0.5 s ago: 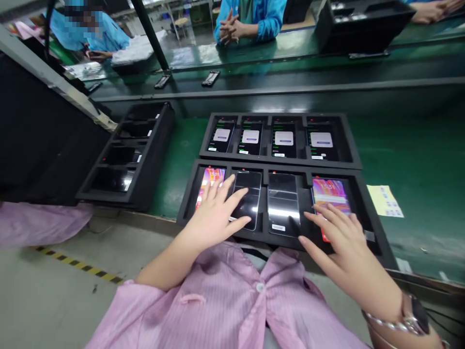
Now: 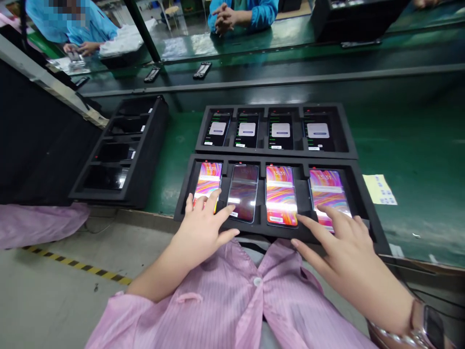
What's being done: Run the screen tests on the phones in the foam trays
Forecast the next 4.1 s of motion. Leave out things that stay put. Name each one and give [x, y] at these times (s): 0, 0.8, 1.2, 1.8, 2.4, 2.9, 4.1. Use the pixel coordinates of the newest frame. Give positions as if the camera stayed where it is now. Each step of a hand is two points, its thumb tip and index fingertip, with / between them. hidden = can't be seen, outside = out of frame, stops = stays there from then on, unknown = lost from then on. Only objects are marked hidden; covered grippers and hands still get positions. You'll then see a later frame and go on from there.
left hand: [235, 229]/[232, 206] [225, 172]/[221, 160] [229, 175]/[230, 172] [225, 285]/[226, 256] [241, 203]/[235, 184] [236, 210]/[230, 190] [204, 200]/[198, 186]
right hand: [298, 240]/[298, 217] [306, 184]/[307, 175] [308, 186]/[300, 182] [359, 280]/[336, 241] [282, 208]/[289, 191] [274, 222]/[285, 193] [331, 214]/[347, 185]

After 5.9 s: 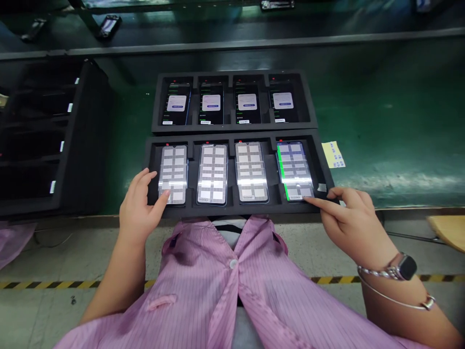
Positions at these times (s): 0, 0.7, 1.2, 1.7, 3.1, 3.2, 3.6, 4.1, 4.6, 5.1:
left hand: [167, 190]/[156, 172] [167, 190]/[156, 172] [167, 188]/[156, 170] [166, 185]/[156, 169] [184, 120]/[181, 108] [183, 119]/[179, 104] [183, 118]/[175, 100] [181, 118]/[173, 100] stops
right hand: [323, 205]/[305, 198] [320, 188]/[305, 183] [318, 163]/[304, 157] [306, 150]/[298, 146] [222, 119]/[220, 107] [221, 119]/[219, 108] [230, 119]/[230, 100] [253, 120]/[254, 108] [281, 118]/[290, 100] [285, 119]/[291, 108]

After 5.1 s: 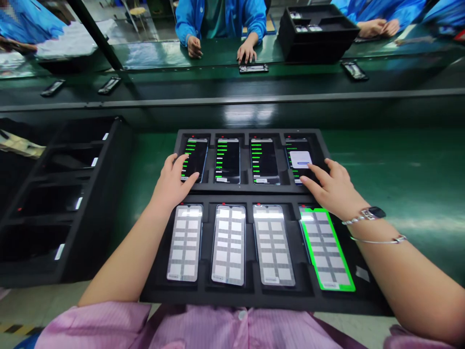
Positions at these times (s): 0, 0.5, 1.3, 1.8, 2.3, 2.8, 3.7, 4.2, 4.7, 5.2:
left hand: [195, 174]/[187, 156] [201, 178]/[195, 160] [224, 175]/[217, 157] [201, 172]/[185, 149] [196, 170]/[186, 155] [195, 170]/[182, 152] [205, 150]/[196, 125] [208, 142]/[194, 121] [242, 151]/[236, 124] [240, 144]/[234, 126]
right hand: [303, 178]/[307, 164] [280, 195]/[282, 175] [261, 176]/[265, 158] [260, 176]/[266, 157] [302, 175]/[314, 157] [299, 177]/[305, 163] [297, 152]/[307, 142] [279, 156]/[285, 142] [257, 165]/[269, 146] [256, 158]/[271, 142]

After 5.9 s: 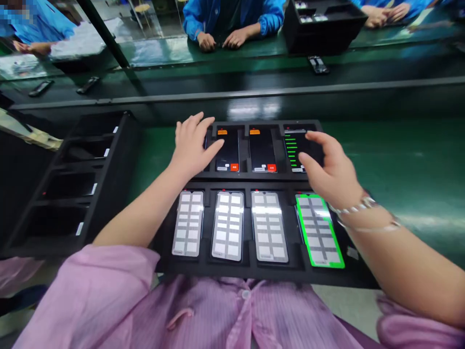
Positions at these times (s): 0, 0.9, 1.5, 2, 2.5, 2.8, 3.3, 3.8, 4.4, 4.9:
left hand: [220, 142]/[214, 122] [187, 206]/[184, 193] [184, 206]/[182, 192] [185, 206]/[182, 193] [192, 206]/[189, 191] [218, 180]/[213, 164] [226, 161]/[220, 148] [222, 168]/[219, 152] [207, 169]/[193, 145] [199, 164]/[186, 150]
right hand: [299, 156]/[303, 134] [308, 204]/[295, 196] [327, 206]/[308, 200] [335, 241]/[317, 232] [346, 262]/[326, 253] [289, 181]/[285, 167] [267, 159]/[267, 150] [266, 167]/[270, 153] [296, 172]/[304, 157] [299, 169]/[311, 152]

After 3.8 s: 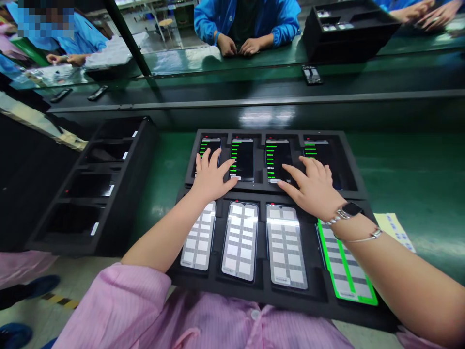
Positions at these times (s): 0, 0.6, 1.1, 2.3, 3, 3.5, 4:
left hand: [235, 178]/[233, 161] [219, 178]/[207, 153] [212, 173]/[199, 157] [243, 180]/[236, 166] [234, 159]/[226, 139] [241, 175]/[236, 156] [243, 175]/[234, 158]
right hand: [283, 180]/[286, 166] [316, 188]/[325, 171] [320, 185]/[333, 166] [281, 183]/[285, 171] [295, 165]/[298, 149] [283, 173]/[284, 160] [300, 173]/[308, 154]

